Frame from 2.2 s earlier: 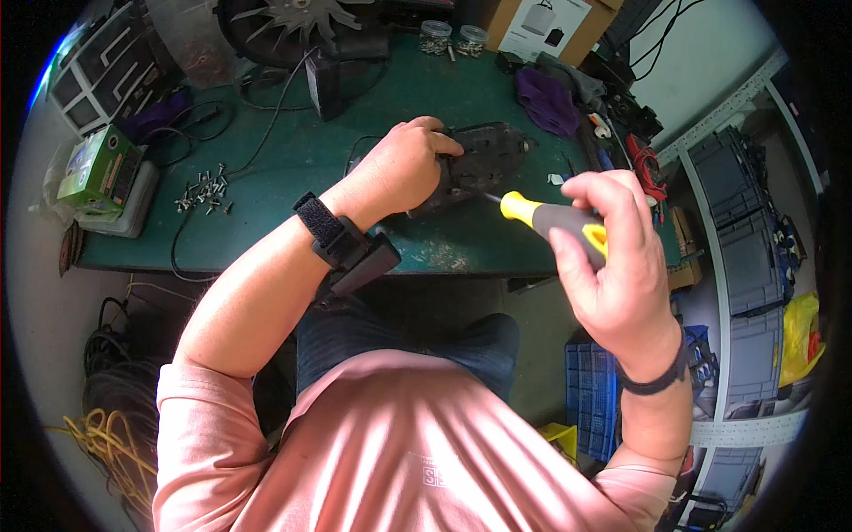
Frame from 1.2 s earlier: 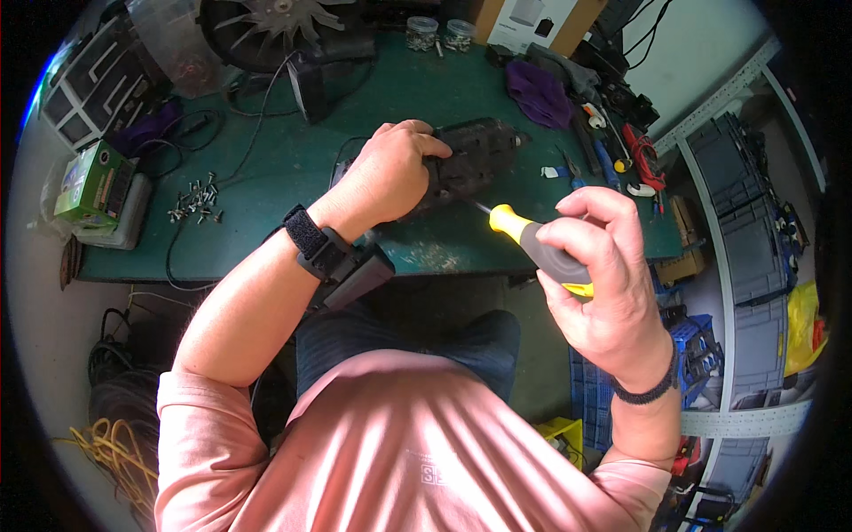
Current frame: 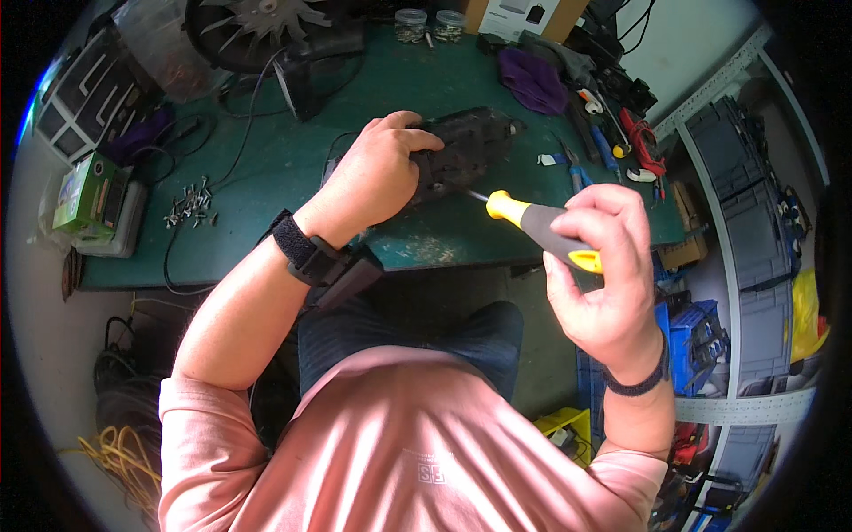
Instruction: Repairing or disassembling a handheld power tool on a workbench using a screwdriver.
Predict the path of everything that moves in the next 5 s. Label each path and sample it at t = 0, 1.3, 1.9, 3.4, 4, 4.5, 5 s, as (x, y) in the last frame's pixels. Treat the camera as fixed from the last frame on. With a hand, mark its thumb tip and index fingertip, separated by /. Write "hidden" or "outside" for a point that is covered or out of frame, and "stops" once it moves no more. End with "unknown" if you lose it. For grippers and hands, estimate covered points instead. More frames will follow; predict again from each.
black power tool body: (431, 158) (422, 132) (414, 140) stops
yellow and gray screwdriver: (532, 219) (607, 248) (636, 319) (597, 282) (597, 277) (598, 279) (586, 282)
blade with blue and white taped handle: (554, 160) (554, 160) hidden (376, 167) (380, 168) stops
left hand: (398, 163)/(437, 144) (425, 156)/(428, 100) (535, 157)/(528, 153) (347, 193)/(357, 164) (361, 197)/(369, 165) stops
right hand: (557, 253)/(560, 216) (628, 287)/(612, 272) (625, 344)/(612, 314) (588, 314)/(574, 286) (586, 309)/(572, 281) (587, 311)/(573, 282) (576, 313)/(567, 284)

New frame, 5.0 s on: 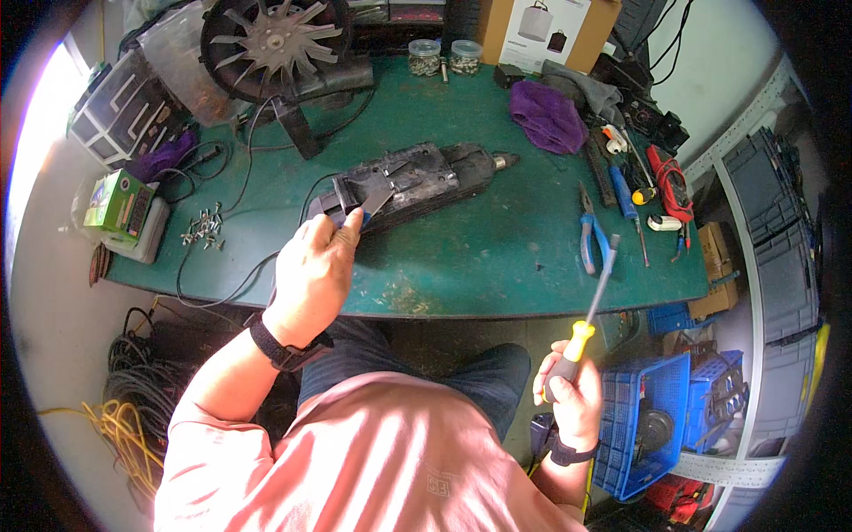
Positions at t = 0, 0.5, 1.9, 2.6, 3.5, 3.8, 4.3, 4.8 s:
yellow and gray screwdriver: (576, 344) (535, 299) (508, 211) (510, 187) (595, 222) (582, 224) (577, 227) (568, 235)
blade with blue and white taped handle: (365, 217) (364, 215) (372, 207) (334, 182) (437, 267) stops
small black switch block: (403, 174) (403, 174) (403, 174) (399, 163) hidden hidden (381, 124) (481, 222)
left hand: (346, 244)/(357, 212) (353, 240)/(362, 207) (366, 233)/(369, 202) (325, 207)/(328, 179) (423, 223)/(421, 179) (403, 183)/(400, 156) (380, 148)/(383, 119) (465, 223)/(475, 227)
right hand: (557, 378)/(557, 344) (533, 338)/(550, 292) (521, 236)/(529, 200) (523, 206)/(536, 182) (609, 241)/(621, 226) (592, 254)/(606, 229) (579, 257)/(592, 238) (560, 264)/(576, 232)

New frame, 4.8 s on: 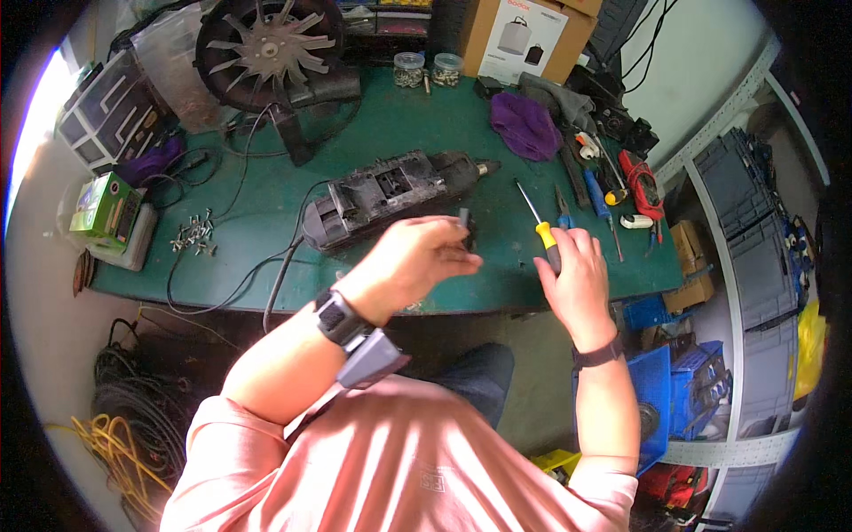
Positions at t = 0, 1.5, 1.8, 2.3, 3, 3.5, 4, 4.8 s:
small black switch block: (466, 226) (557, 251) (544, 234) (524, 234) (604, 319) hidden hidden hidden
left hand: (455, 226)/(464, 230) (311, 308)/(341, 300) (187, 235)/(199, 225) (178, 234)/(187, 232) (167, 203)/(172, 204) (232, 152)/(237, 152) (152, 204)/(156, 204) (178, 229)/(183, 228)
right hand: (541, 263)/(556, 232) (553, 273)/(562, 235) (533, 248)/(540, 212) (521, 245)/(522, 207) (626, 319)/(602, 296) (592, 412)/(584, 415) (614, 350)/(619, 339) (538, 256)/(533, 252)

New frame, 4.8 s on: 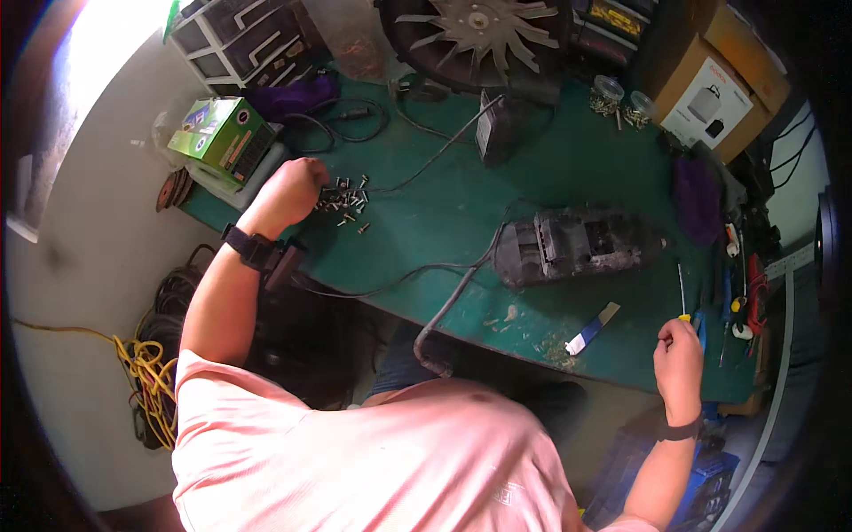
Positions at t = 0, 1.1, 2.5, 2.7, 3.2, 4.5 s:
yellow and gray screwdriver: (684, 315) (684, 315) (684, 315) (684, 315) (684, 315) (718, 302)
left hand: (314, 180)/(320, 180) (498, 310)/(507, 333) (308, 174)/(304, 173) (304, 169)/(303, 167) (514, 232)/(517, 192) (524, 251)/(528, 205)
right hand: (668, 340)/(667, 336) (515, 339)/(527, 337) (702, 293)/(698, 288) (699, 293)/(696, 280) (687, 318)/(694, 298) (737, 312)/(755, 275)

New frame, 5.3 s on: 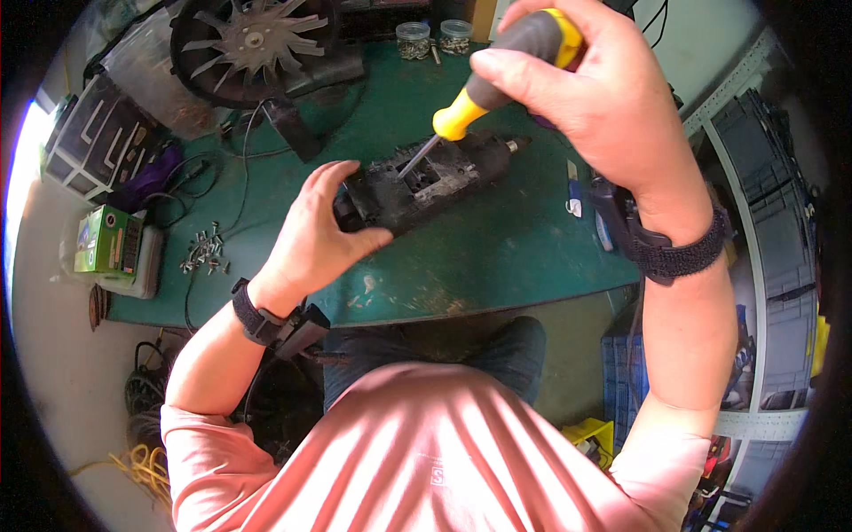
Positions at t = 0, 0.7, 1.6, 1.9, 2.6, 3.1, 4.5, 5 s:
black power tool body: (419, 184) (412, 178) (418, 178) (433, 184) (423, 199) (423, 199) (433, 192) (434, 202)
yellow and gray screwdriver: (473, 102) (583, 165) (587, 188) (585, 198) (589, 260) (609, 278) (565, 303) (556, 327)
left hand: (376, 231)/(354, 167) (377, 225)/(359, 174) (382, 235)/(363, 176) (399, 248)/(383, 169) (325, 258)/(318, 253) (195, 238)/(193, 235) (393, 259)/(359, 184) (379, 263)/(367, 183)
right hand: (483, 57)/(513, 51) (620, 149)/(630, 133) (640, 183)/(640, 165) (646, 194)/(635, 173) (647, 262)/(635, 235) (649, 285)/(646, 271) (573, 336)/(583, 311) (567, 359)/(587, 325)

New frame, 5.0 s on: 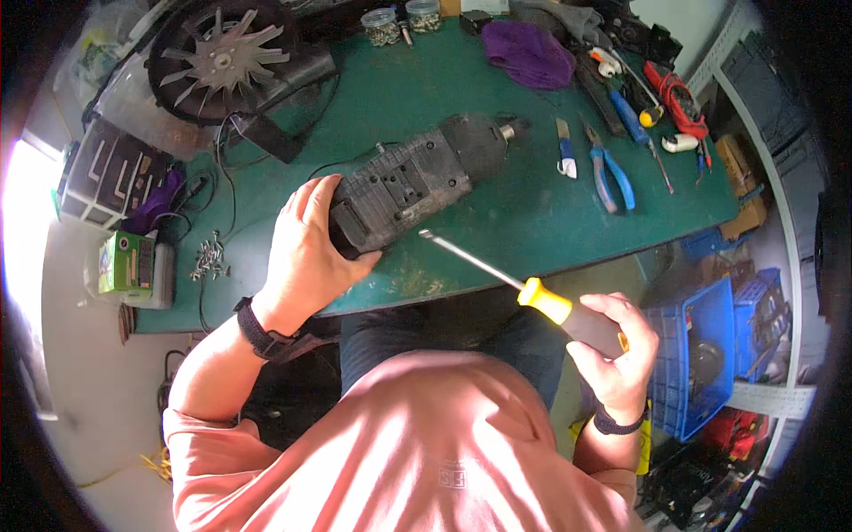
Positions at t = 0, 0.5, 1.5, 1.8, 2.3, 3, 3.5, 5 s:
yellow and gray screwdriver: (554, 306) (487, 302) (457, 329) (441, 342) (442, 339) (444, 333) (440, 336) (446, 332)
left hand: (364, 252)/(337, 175) (368, 256)/(336, 177) (371, 264)/(344, 190) (372, 268)/(347, 194) (370, 269)/(350, 195) (369, 267)/(352, 220) stops
right hand: (567, 342)/(586, 302) (506, 338)/(530, 296) (493, 370)/(495, 338) (467, 387)/(461, 358) (443, 407)/(480, 348) (440, 403)/(472, 350) (458, 400)/(463, 359) (461, 400)/(461, 386)

